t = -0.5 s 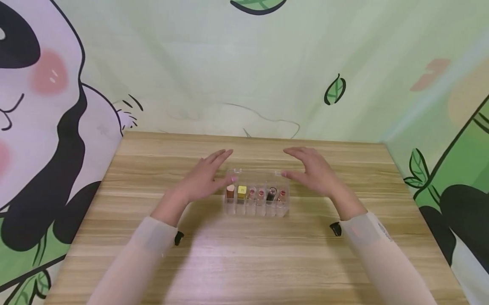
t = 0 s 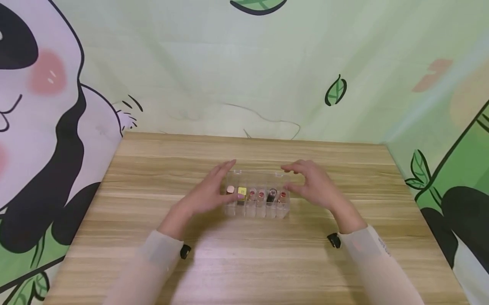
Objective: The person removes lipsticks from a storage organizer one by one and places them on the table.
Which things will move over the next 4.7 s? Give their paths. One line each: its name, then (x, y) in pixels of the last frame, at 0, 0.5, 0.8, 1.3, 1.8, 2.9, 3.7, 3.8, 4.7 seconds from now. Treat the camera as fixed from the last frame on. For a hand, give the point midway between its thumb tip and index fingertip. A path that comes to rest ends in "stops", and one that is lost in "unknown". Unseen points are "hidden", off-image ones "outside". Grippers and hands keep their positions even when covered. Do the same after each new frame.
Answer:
gold lipstick with clear cap: (282, 197) (282, 197) (282, 197) (282, 197) (282, 197) (282, 193) (285, 187) (286, 186) (294, 176)
left hand: (237, 174) (240, 181) stops
right hand: (277, 175) (274, 184) (274, 187) (274, 189) (273, 190) (274, 184) (280, 178) (280, 177) (292, 167)

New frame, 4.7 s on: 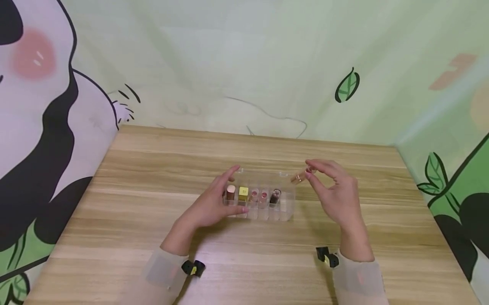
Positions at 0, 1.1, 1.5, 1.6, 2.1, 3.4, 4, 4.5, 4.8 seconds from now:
gold lipstick with clear cap: (301, 176) (308, 174) (306, 176) (305, 177) (301, 182) (299, 186) stops
right hand: (299, 167) (302, 165) (299, 168) (298, 169) (294, 173) (290, 177) stops

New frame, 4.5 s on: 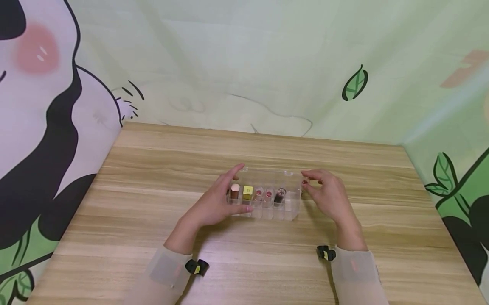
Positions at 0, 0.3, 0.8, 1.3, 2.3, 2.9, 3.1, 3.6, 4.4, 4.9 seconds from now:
right hand: (296, 177) (296, 175) (292, 176) (287, 179) (274, 187) (273, 189) (273, 189) (274, 188) (277, 186) (281, 184)

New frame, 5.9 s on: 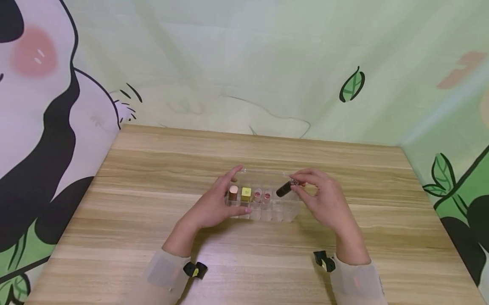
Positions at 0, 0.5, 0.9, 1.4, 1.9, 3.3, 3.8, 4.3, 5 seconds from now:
black lipstick with silver top: (287, 188) (289, 183) (294, 180) (298, 177) (303, 173) (320, 168) (323, 168) (325, 169) (323, 174)
right hand: (285, 180) (289, 176) (293, 173) (298, 171) (303, 169) (320, 163) (322, 163) (324, 163) (320, 165)

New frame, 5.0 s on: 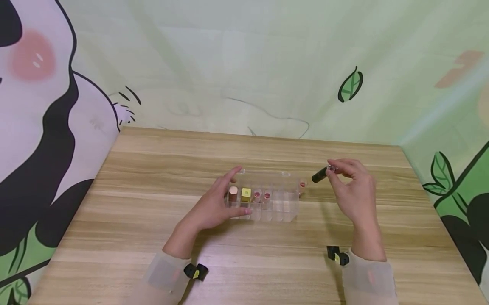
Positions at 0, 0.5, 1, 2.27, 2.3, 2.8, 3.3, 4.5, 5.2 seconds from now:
black lipstick with silver top: (322, 174) (319, 177) (317, 180) (314, 184) (314, 184) (311, 188) stops
right hand: (319, 165) (315, 167) (313, 169) (309, 173) (309, 174) (306, 177) stops

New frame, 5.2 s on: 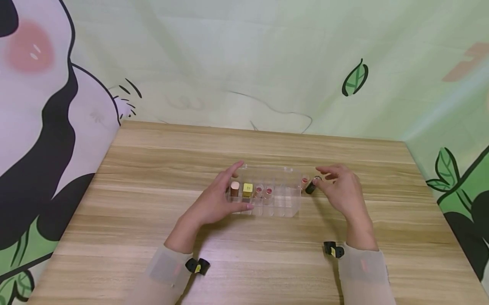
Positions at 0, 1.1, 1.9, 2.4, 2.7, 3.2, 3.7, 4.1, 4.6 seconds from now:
right hand: (308, 173) (302, 170) (290, 175) (282, 179) (279, 180) (276, 181) (267, 184) (263, 186) (262, 188)

